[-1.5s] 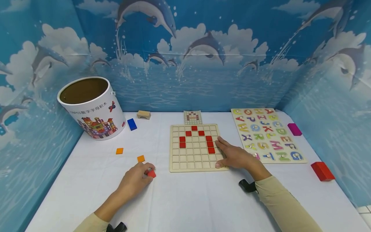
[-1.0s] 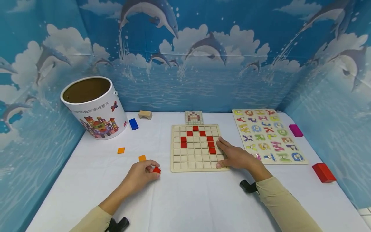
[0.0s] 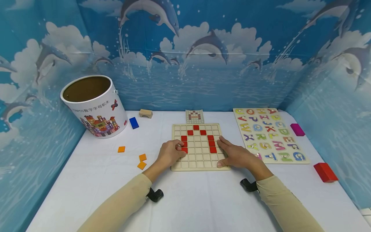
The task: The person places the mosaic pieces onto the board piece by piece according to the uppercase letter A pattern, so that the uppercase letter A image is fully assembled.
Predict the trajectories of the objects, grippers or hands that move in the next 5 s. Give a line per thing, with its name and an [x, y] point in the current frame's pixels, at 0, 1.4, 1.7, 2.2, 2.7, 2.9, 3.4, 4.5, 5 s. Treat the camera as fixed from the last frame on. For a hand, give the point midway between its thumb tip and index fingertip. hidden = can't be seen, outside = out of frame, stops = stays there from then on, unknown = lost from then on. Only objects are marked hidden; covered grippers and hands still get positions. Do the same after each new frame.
orange square mosaic tile: [121, 149] [121, 149] [121, 149] [121, 149] [125, 147] [144, 146] [193, 142] [205, 144] [205, 144]
left hand: [190, 150] [125, 152] [120, 150] [128, 149] [130, 145] [143, 141] [199, 141] [206, 142] [155, 134]

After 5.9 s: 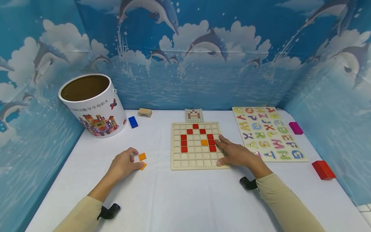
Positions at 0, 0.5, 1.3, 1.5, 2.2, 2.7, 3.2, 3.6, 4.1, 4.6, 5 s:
orange square mosaic tile: [143, 166] [145, 174] [149, 172] [156, 169] [193, 142] [198, 142] stops
left hand: [146, 160] [150, 171] [156, 173] [162, 168] [200, 143] [203, 143] [165, 137] [148, 155] [149, 158] [149, 158] [149, 153]

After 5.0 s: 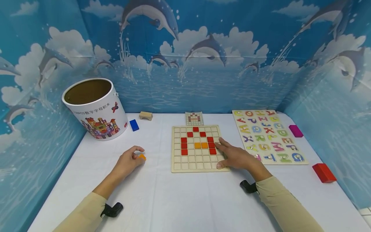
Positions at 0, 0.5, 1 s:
orange square mosaic tile: [143, 157] [163, 149] [188, 143]
left hand: [150, 156] [171, 149] [195, 143]

